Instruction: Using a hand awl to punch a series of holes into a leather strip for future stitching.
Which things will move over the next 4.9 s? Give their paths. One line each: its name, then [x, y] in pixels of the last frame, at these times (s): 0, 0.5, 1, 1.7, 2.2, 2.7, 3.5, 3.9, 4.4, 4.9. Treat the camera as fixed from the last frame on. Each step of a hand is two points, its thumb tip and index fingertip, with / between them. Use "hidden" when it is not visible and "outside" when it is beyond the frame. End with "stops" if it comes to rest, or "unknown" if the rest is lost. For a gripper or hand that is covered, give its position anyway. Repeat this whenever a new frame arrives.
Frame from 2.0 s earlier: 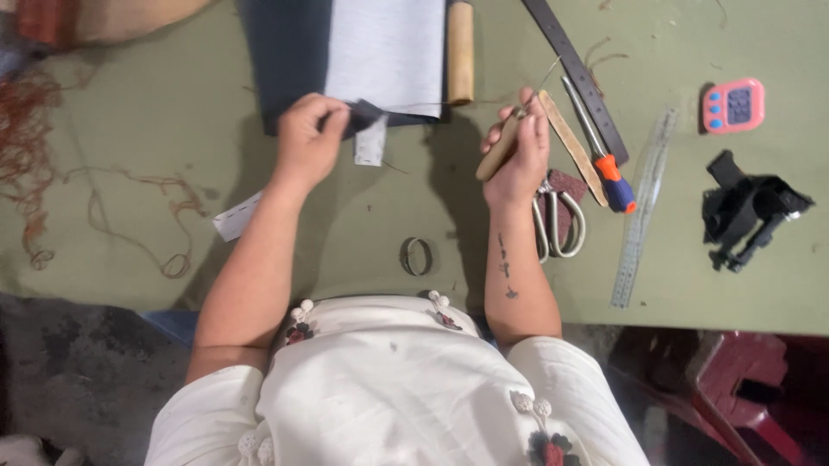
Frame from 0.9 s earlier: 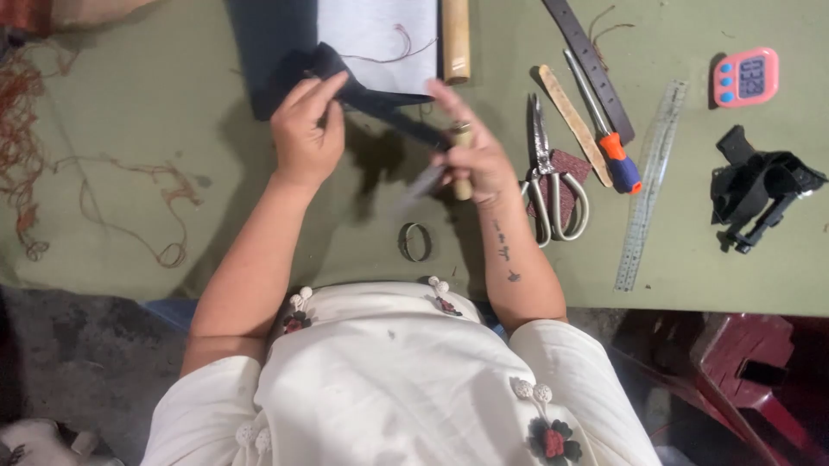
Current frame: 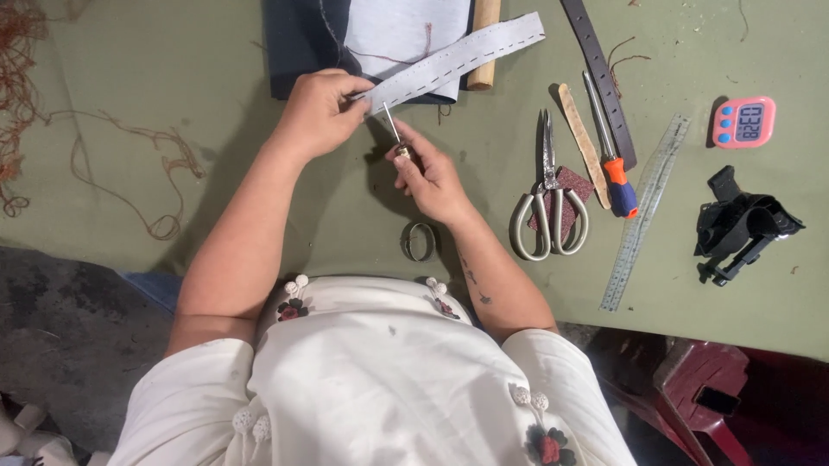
wooden-handled awl: [403, 153] [394, 148] [394, 152] [392, 138] [388, 145] [389, 147] [386, 147] [390, 143] stops
black leather strip with white backing: [389, 93] [386, 96] [388, 101] [390, 104] [387, 109] [390, 110] [404, 103] [394, 114] [401, 105] [402, 94]
brown stitching thread: [404, 58] [404, 58] [404, 58] [404, 58] [404, 58] [404, 58] [418, 42] [417, 67] [421, 63] [412, 61]
left hand: [365, 102]/[377, 92] [367, 104]/[376, 93] [375, 96]/[376, 106] [351, 107]/[351, 102] [315, 124]/[316, 102] [356, 101]/[358, 119] [422, 79]/[415, 85] [364, 123]/[365, 101] [384, 101]/[383, 99] [377, 80]/[380, 75]
right hand: [399, 158]/[394, 121] [394, 159]/[391, 122] [391, 159]/[388, 124] [390, 142]/[386, 109] [385, 152]/[381, 120] [380, 155]/[381, 119] [379, 152]/[379, 121] [382, 151]/[383, 117] [387, 148]/[387, 118] [388, 146]/[387, 114]

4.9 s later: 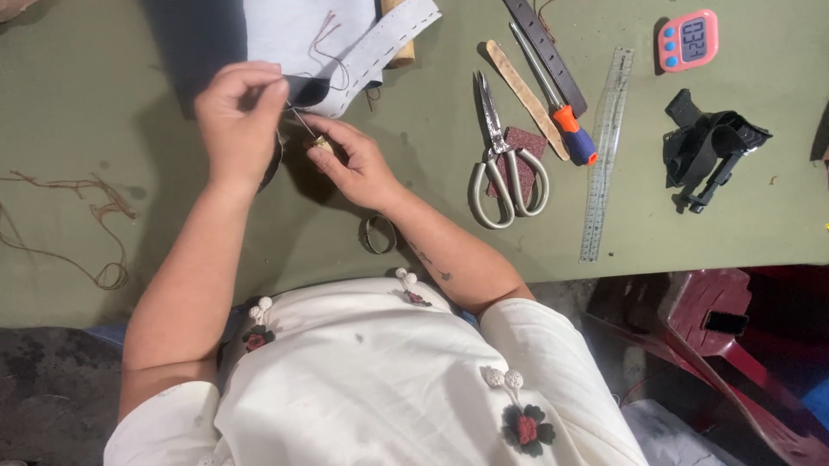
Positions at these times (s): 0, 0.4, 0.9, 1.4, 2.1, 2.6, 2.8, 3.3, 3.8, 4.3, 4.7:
wooden-handled awl: [321, 145] [326, 141] [325, 142] [323, 143] [317, 152] [321, 155] [325, 156] [336, 143] [329, 156] [353, 134] [346, 140]
black leather strip with white backing: [313, 93] [317, 93] [319, 101] [317, 106] [288, 106] [283, 104] [260, 86] [257, 87] [266, 81] [279, 92] [278, 80]
brown stitching thread: [329, 54] [325, 54] [335, 57] [339, 57] [336, 55] [329, 60] [271, 93] [265, 94] [285, 82] [304, 87] [305, 81]
left hand: [282, 85]/[283, 79] [280, 83]/[276, 68] [296, 116]/[287, 104] [286, 104]/[284, 111] [265, 95]/[264, 107] [258, 101]/[257, 108] [223, 90]/[232, 98] [220, 83]/[219, 85] [240, 84]/[246, 73] [266, 94]/[268, 91] [259, 88]/[257, 79]
right hand: [314, 150]/[305, 116] [317, 147]/[311, 114] [317, 151]/[313, 118] [315, 152]/[309, 121] [313, 158]/[303, 135] [320, 163]/[308, 140] [318, 165]/[312, 141] [328, 154]/[321, 128] [324, 162]/[318, 109] [342, 134]/[352, 82] [335, 142]/[346, 92]

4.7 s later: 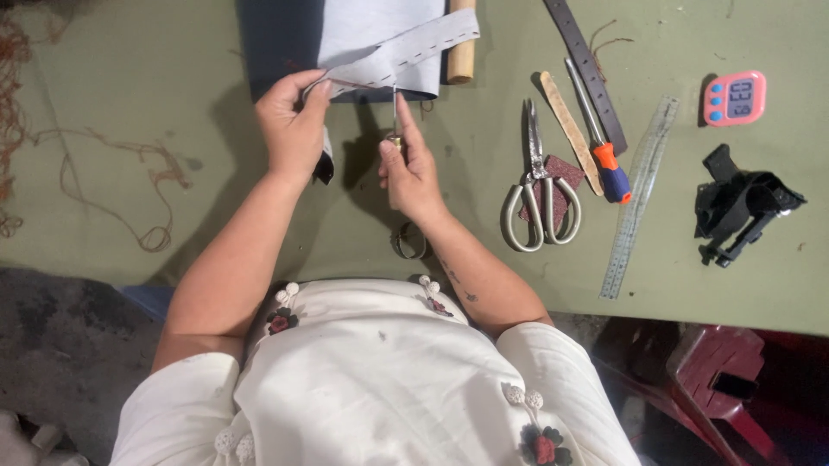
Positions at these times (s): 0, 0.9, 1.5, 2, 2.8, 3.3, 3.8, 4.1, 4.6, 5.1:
wooden-handled awl: [395, 142] [448, 140] [423, 149] [431, 156] [473, 129] [378, 150] [381, 149] [382, 149] [386, 151] [389, 134]
black leather strip with white backing: [343, 78] [337, 77] [289, 74] [381, 142] [359, 106] [362, 104] [363, 103] [365, 103] [377, 105] [364, 106]
brown stitching thread: [360, 84] [384, 52] hidden hidden hidden hidden hidden hidden hidden [394, 101]
left hand: [325, 83]/[324, 74] [295, 75]/[296, 68] [278, 80]/[277, 103] [365, 117]/[357, 124] [357, 115]/[354, 103] [349, 111]/[357, 107] [350, 112]/[357, 106] [353, 110]/[359, 106] [364, 106]/[363, 114] [345, 125]/[346, 105]
right hand: [385, 142]/[403, 98] [449, 118]/[495, 86] [402, 155]/[420, 100] [409, 151]/[418, 94] [491, 104]/[516, 76] [377, 159]/[368, 125] [380, 156]/[372, 122] [379, 156]/[372, 123] [382, 153]/[373, 122] [391, 141]/[387, 113]

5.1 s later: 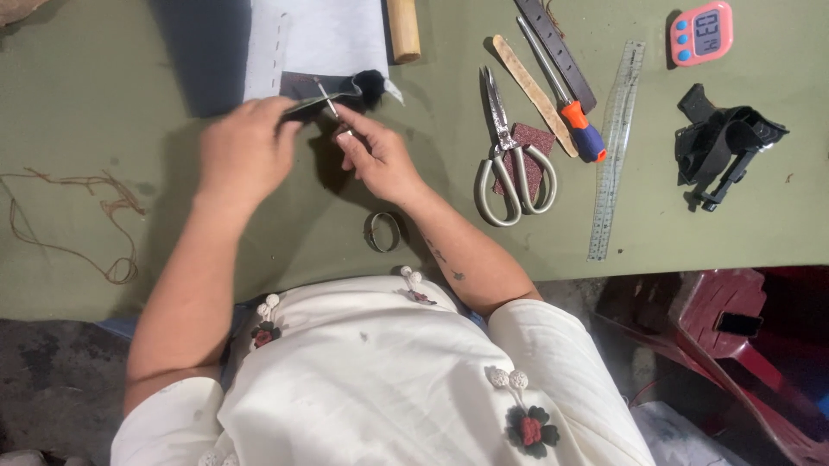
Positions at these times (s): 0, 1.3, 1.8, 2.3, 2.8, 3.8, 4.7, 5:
black leather strip with white backing: [311, 104] [307, 127] [314, 112] [308, 136] [312, 124] [321, 97] [237, 112] [226, 116]
brown stitching thread: [339, 95] [183, 143] [182, 142] [186, 137] [254, 115] [205, 136] [327, 83] [291, 94]
left hand: [295, 127]/[291, 106] [291, 93]/[295, 101] [308, 119]/[318, 119] [298, 71]/[311, 87] [205, 138]/[213, 130] [314, 128]/[311, 86] [310, 100]/[307, 68] [303, 96]/[299, 91]
right hand: [345, 136]/[336, 107] [336, 141]/[330, 108] [336, 140]/[329, 107] [335, 141]/[330, 108] [348, 130]/[340, 100] [340, 140]/[333, 108] [330, 122]/[322, 96] [324, 136]/[321, 104]

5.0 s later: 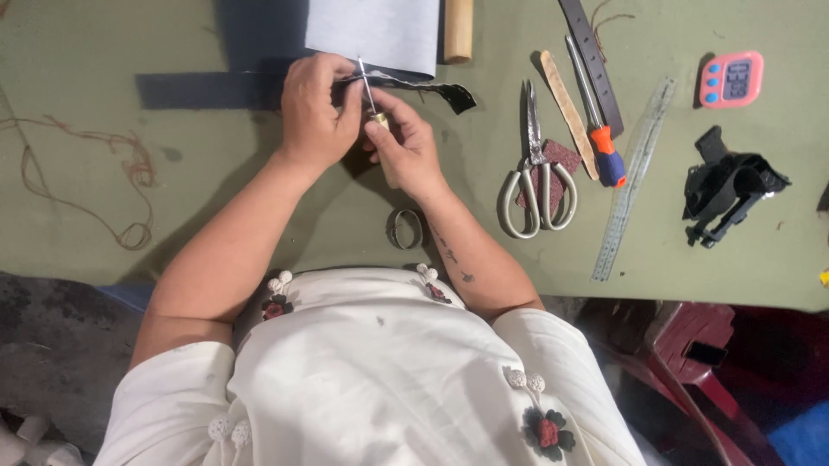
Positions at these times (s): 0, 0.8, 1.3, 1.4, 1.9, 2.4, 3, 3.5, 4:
wooden-handled awl: [377, 120] [377, 127] [381, 131] [385, 133] [385, 134] [388, 126] [404, 118] [438, 111] [412, 129]
black leather strip with white backing: [275, 91] [257, 93] [257, 93] [258, 91] [335, 101] [346, 96] [345, 87] outside [349, 71]
brown stitching thread: [347, 78] [348, 73] [361, 74] [363, 74] [359, 69] [353, 73] [363, 87] hidden hidden
left hand: [356, 81]/[352, 75] [346, 71]/[344, 86] [343, 71]/[345, 85] [343, 71]/[344, 84] [342, 74]/[343, 90] [339, 81]/[345, 93] [337, 87]/[341, 91] [128, 13]/[120, 14] [360, 95]/[280, 28]
right hand: [368, 124]/[369, 91] [368, 133]/[369, 98] [378, 140]/[374, 110] [381, 140]/[375, 112] [383, 140]/[374, 111] [388, 133]/[378, 105] [405, 123]/[396, 93] [439, 98]/[437, 65] [377, 147]/[405, 73]

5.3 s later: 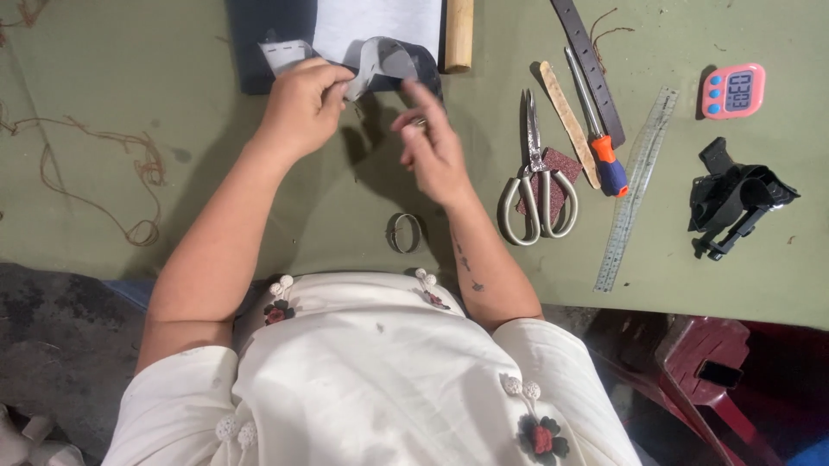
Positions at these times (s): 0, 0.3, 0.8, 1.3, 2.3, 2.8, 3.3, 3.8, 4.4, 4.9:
wooden-handled awl: [417, 126] [383, 137] [378, 138] [380, 138] [389, 133] [373, 138] [371, 146] [371, 145] [374, 141] [373, 138]
black leather strip with white backing: [367, 65] [367, 65] [367, 66] [369, 66] [385, 74] [367, 101] [368, 98] [371, 97] [374, 95] [377, 95]
left hand: [340, 85]/[352, 80] [335, 89]/[352, 76] [341, 90]/[356, 78] [343, 90]/[356, 81] [371, 107]/[376, 97] [264, 130]/[260, 123] [347, 139]/[337, 132] [347, 115]/[352, 104] [342, 124]/[335, 119] [358, 114]/[353, 105]
right hand: [409, 125]/[410, 82] [383, 147]/[373, 108] [377, 148]/[369, 110] [377, 146]/[369, 110] [384, 136]/[381, 105] [368, 147]/[367, 116] [364, 152]/[361, 119] [362, 151]/[362, 117] [366, 147]/[365, 114] [370, 147]/[362, 116]

